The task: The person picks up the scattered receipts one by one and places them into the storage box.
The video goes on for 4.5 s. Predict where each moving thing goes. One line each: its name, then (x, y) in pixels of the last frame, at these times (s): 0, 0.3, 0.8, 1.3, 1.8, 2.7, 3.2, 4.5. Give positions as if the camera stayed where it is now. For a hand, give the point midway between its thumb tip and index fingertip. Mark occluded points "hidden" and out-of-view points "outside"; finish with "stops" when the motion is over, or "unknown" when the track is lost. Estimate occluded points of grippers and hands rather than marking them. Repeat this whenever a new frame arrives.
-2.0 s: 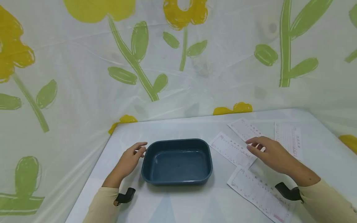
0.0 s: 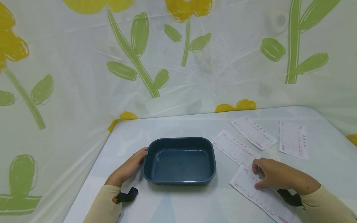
white paper receipt: (263, 195) (263, 195) (263, 195) (263, 195) (262, 195) (259, 193) (256, 185) (237, 166)
right hand: (254, 182) (250, 179) (245, 175) (246, 178) (247, 180) (254, 179) (251, 171) (244, 155)

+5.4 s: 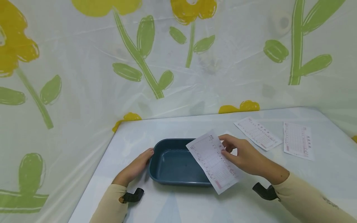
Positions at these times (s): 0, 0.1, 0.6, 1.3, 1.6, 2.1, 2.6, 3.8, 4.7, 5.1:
white paper receipt: (215, 162) (212, 162) (198, 165) (191, 163) (190, 161) (190, 166) (190, 167) stops
right hand: (219, 148) (216, 148) (201, 151) (191, 152) (189, 150) (189, 155) (189, 160) (205, 148) (232, 143) (237, 147)

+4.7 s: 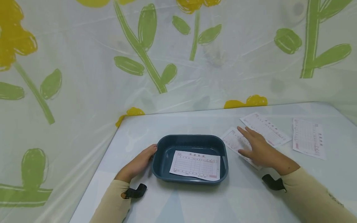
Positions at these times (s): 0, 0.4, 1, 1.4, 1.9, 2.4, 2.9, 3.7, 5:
white paper receipt: (237, 142) (237, 142) (239, 143) (240, 144) (240, 143) (241, 137) (239, 132) (238, 122) (199, 136)
right hand: (237, 140) (242, 144) (242, 145) (243, 143) (245, 136) (246, 131) (248, 127) (250, 120) (213, 132)

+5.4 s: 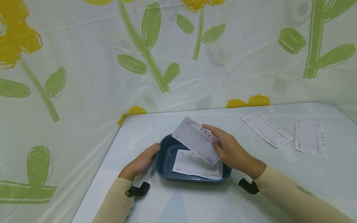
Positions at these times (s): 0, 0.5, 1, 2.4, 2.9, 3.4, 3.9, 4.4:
white paper receipt: (197, 141) (192, 147) (191, 153) (195, 159) stops
right hand: (206, 136) (199, 139) (195, 142) (197, 154) (198, 155) (210, 145) (233, 139) (248, 133)

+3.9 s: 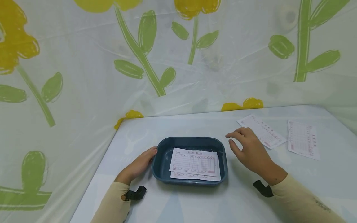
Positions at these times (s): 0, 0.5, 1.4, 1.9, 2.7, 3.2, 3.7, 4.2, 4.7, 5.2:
white paper receipt: (263, 131) (263, 131) (263, 131) (263, 131) (263, 131) (260, 131) (260, 129) (259, 129) (256, 127) (250, 124)
right hand: (228, 141) (242, 134) (264, 132) (266, 136) (268, 137) (269, 136) (270, 135) (273, 130) (272, 128) (265, 124)

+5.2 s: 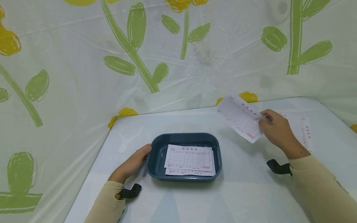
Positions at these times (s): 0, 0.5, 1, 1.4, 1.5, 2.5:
white paper receipt: (242, 118) (234, 121) (226, 125) (220, 130) (218, 132) (205, 143)
right hand: (259, 117) (253, 118) (247, 121) (240, 126) (239, 128) (224, 139)

